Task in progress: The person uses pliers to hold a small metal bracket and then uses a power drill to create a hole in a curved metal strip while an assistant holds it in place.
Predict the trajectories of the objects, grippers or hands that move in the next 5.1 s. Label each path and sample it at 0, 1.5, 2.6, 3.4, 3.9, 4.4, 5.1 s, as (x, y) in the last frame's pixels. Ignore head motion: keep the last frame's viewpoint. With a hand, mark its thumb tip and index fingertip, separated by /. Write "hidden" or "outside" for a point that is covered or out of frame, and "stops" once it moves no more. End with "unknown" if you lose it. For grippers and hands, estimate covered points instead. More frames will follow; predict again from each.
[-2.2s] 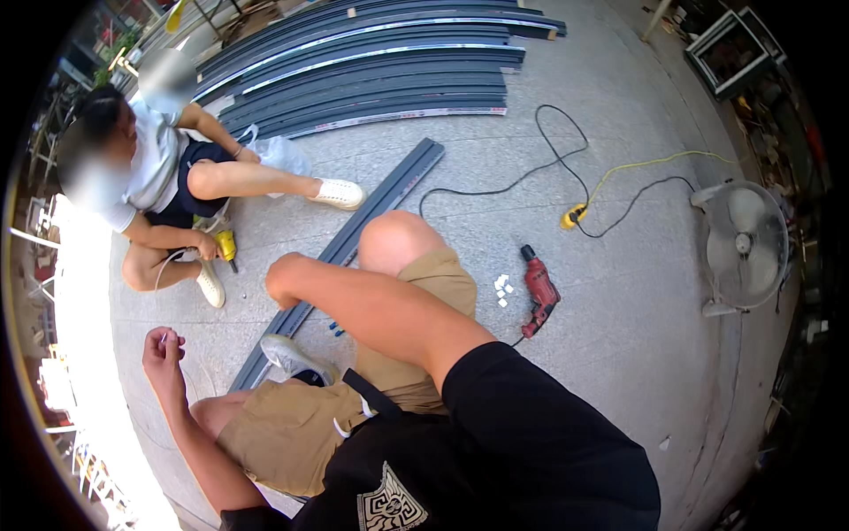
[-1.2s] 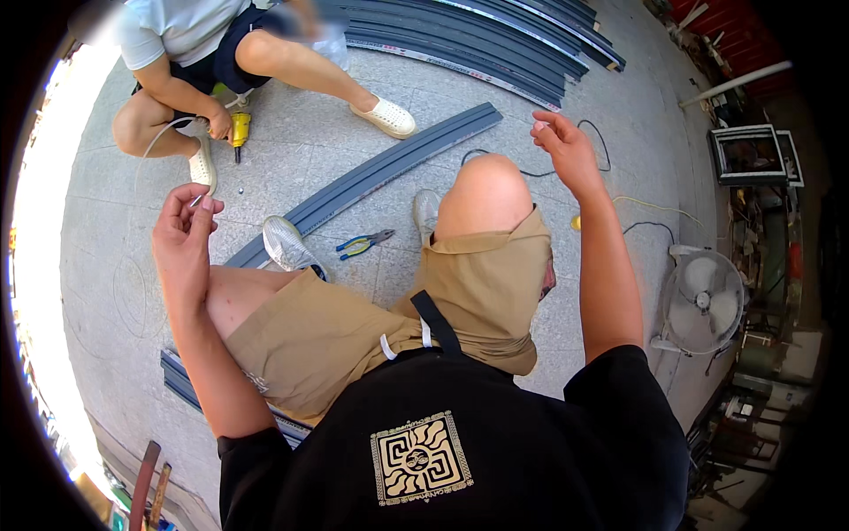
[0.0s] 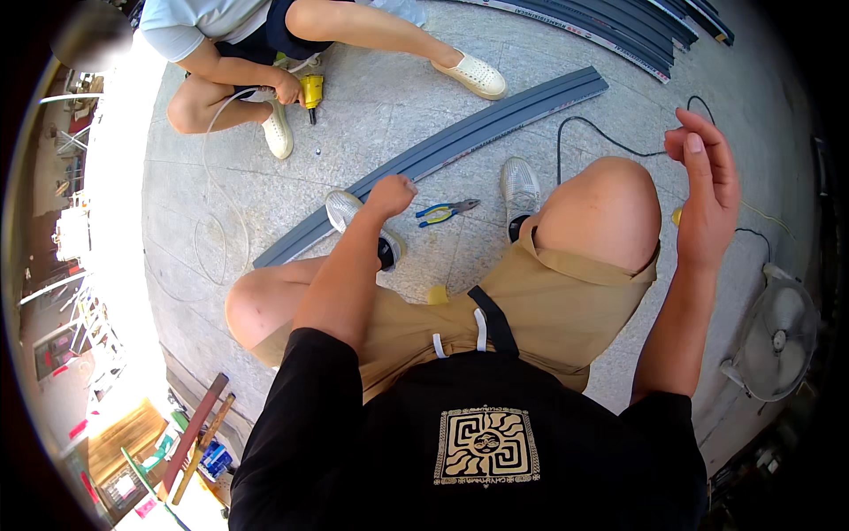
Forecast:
blue and yellow pliers: (448, 211) (462, 215) (367, 87) (339, 165) (351, 155) stops
small metal bracket: hidden hidden (349, 165) (276, 128) (285, 122) (293, 117) (298, 117)
left hand: (415, 189)/(410, 189) (457, 237)/(445, 230) (365, 168)/(380, 162) (264, 129)/(270, 117) (264, 131)/(281, 123) (269, 129)/(286, 120) (274, 130)/(286, 123)
right hand: (692, 135)/(684, 114) (588, 124)/(593, 127) (371, 127)/(360, 127) (354, 202)/(365, 224) (354, 191)/(379, 192) (347, 190)/(370, 186) (352, 184)/(378, 183)

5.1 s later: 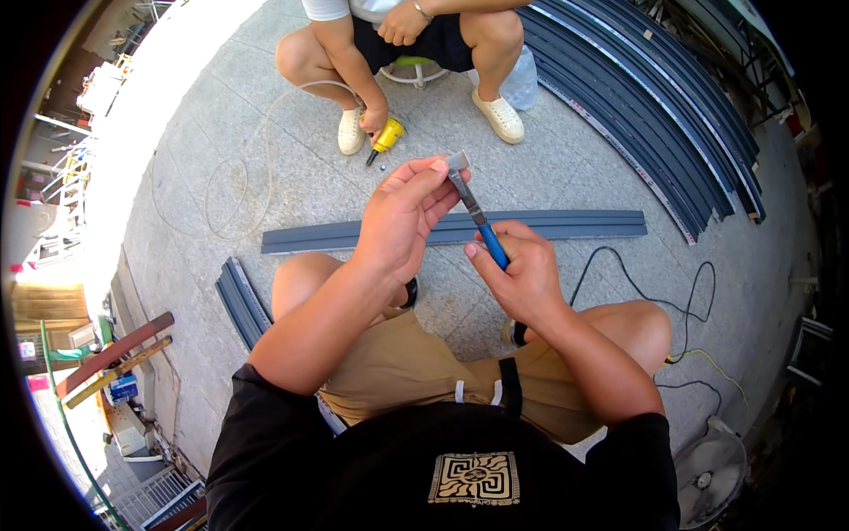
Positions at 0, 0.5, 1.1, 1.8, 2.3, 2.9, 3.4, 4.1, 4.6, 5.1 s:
blue and yellow pliers: (479, 220) (479, 222) (482, 220) (475, 196) (505, 218) (485, 197) (350, 163) (368, 183) (376, 196) (385, 196)
small metal bracket: (458, 161) (455, 162) (461, 164) (460, 135) (537, 176) (534, 166) (386, 146) (408, 179) (416, 196) (426, 200)
red corded power drill: (662, 385) (662, 385) (662, 385) (662, 385) (662, 385) (662, 385) (597, 381) (639, 367) (786, 363) hidden
left hand: (437, 159)/(443, 158) (436, 164)/(440, 162) (442, 166)/(447, 165) (497, 216)/(497, 200) (502, 248)/(493, 221) (478, 234)/(459, 224) (342, 193)/(323, 183) (350, 207)/(335, 188) (349, 216)/(342, 199) (356, 215)/(353, 197)
right hand: (472, 246)/(487, 254) (471, 248)/(485, 255) (474, 245)/(483, 251) (465, 250)/(477, 222) (508, 216)/(494, 205) (574, 249)/(557, 239) (591, 394)/(585, 405) (612, 384)/(610, 387) (748, 407)/(746, 367) unknown

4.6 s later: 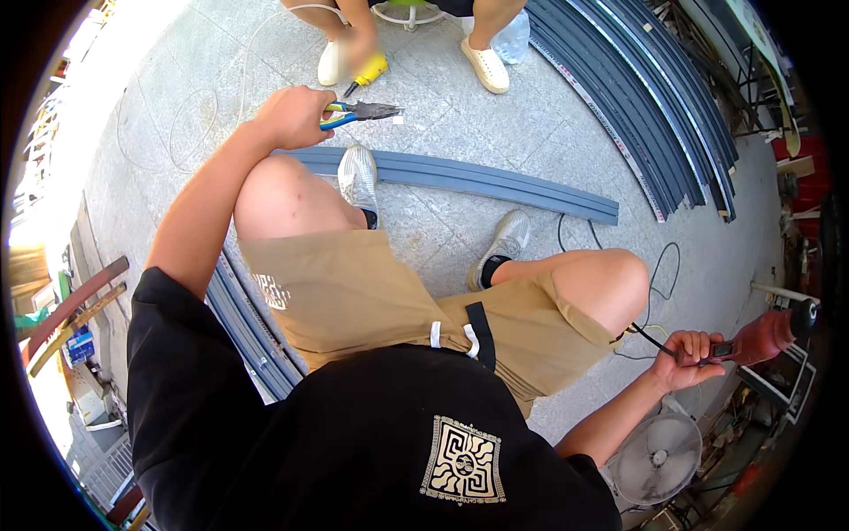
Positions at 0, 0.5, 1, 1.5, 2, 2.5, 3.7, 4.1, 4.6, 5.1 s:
blue and yellow pliers: (356, 113) (367, 113) (359, 129) (390, 147) (400, 159) stops
small metal bracket: (398, 117) (409, 120) (400, 136) (420, 154) (428, 165) stops
red corded power drill: (760, 339) hidden hidden (587, 165) (529, 177) (490, 195) (458, 188) (457, 187) (448, 181) (447, 184)
left hand: (324, 131)/(319, 113) (333, 131)/(331, 113) (328, 146)/(326, 129) (364, 151)/(370, 139) (379, 153)/(385, 148) stops

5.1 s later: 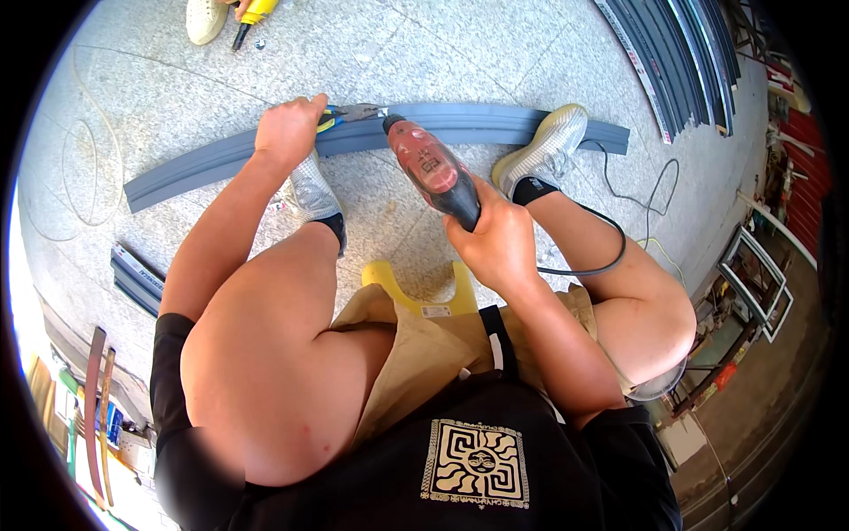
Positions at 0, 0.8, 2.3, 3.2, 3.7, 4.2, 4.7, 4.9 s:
red corded power drill: (431, 166) (426, 136) (428, 136) (428, 135) (425, 131) (422, 134) (421, 141) (424, 146)
left hand: (304, 117)/(312, 109) (318, 113)/(319, 106) (326, 111)/(328, 106) stops
right hand: (455, 215)/(465, 178) (468, 174)/(463, 111) (477, 171)/(457, 107) (477, 170)/(452, 107) (480, 161)/(447, 98) (478, 163)/(446, 101) (473, 171)/(441, 106) (480, 177)/(449, 114)

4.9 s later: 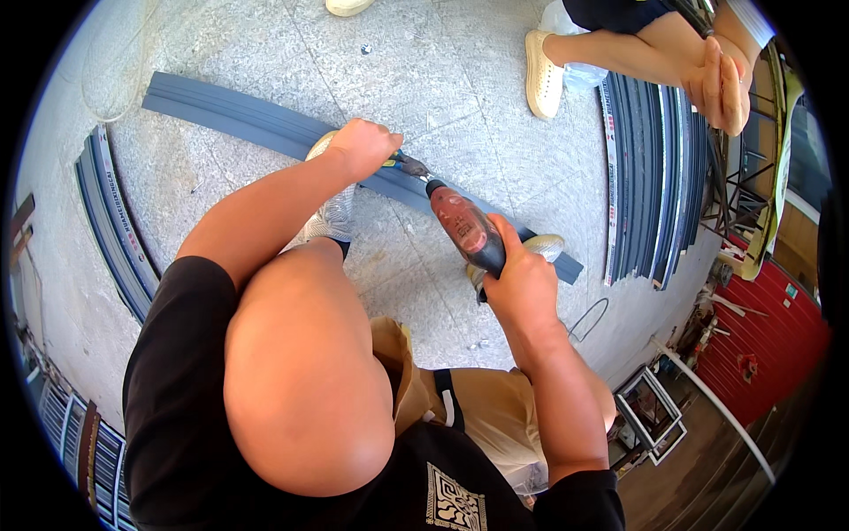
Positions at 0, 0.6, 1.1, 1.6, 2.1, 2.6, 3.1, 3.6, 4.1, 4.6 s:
red corded power drill: (466, 227) (453, 240) (458, 236) (465, 226) (452, 218) (533, 286) (640, 314) (607, 327) (602, 323) (597, 324)
left hand: (381, 147)/(386, 142) (376, 146)/(381, 141) (373, 146)/(378, 141) (377, 147)/(382, 141) (381, 150)/(383, 147) (377, 147)/(384, 142) (368, 142)/(376, 138) (369, 135)/(384, 127) (362, 163)/(367, 150) (371, 156)/(377, 141)
right hand: (495, 269)/(498, 215) (477, 286)/(482, 232) (483, 279)/(487, 228) (492, 268)/(496, 214) (482, 261)/(484, 208) (572, 333)/(577, 275) (631, 351)/(660, 329) (608, 352)/(629, 332) (603, 351)/(625, 326) (598, 353)/(620, 326)

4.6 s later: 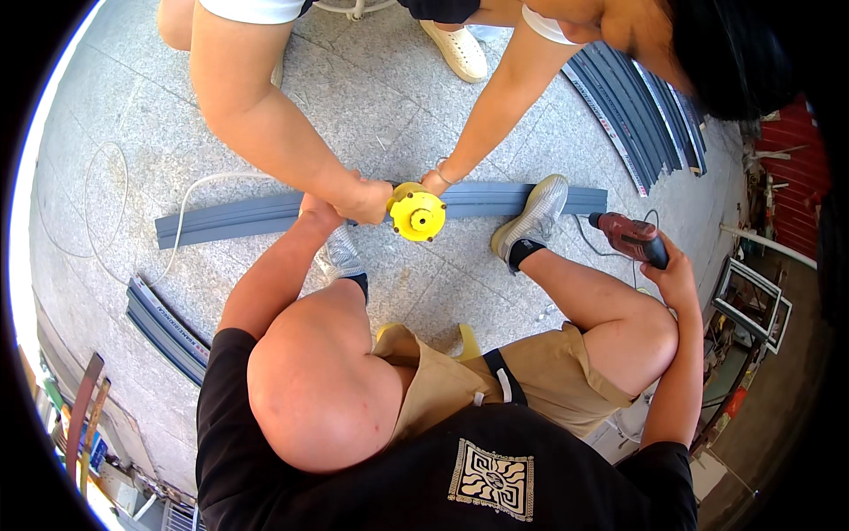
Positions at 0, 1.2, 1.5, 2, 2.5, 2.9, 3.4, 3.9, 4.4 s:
blue and yellow pliers: hidden hidden hidden (310, 211) (265, 262) (245, 268) (287, 269) (336, 218) (343, 216)
red corded power drill: (631, 239) (626, 240) (627, 244) (624, 238) (632, 240) (627, 253) (628, 256) (621, 255) (617, 251)
left hand: (353, 197)/(354, 182) (350, 200)/(356, 178) (343, 194)/(345, 170) (295, 221)/(296, 205) (264, 316)/(261, 309) (227, 320)/(222, 311) (250, 321)/(253, 290) (307, 238)/(317, 216) (348, 227)/(343, 229)
right hand: (646, 268)/(655, 229) (643, 271)/(652, 231) (643, 270)/(650, 231) (642, 269)/(649, 227) (645, 271)/(657, 229) (639, 282)/(649, 241) stops

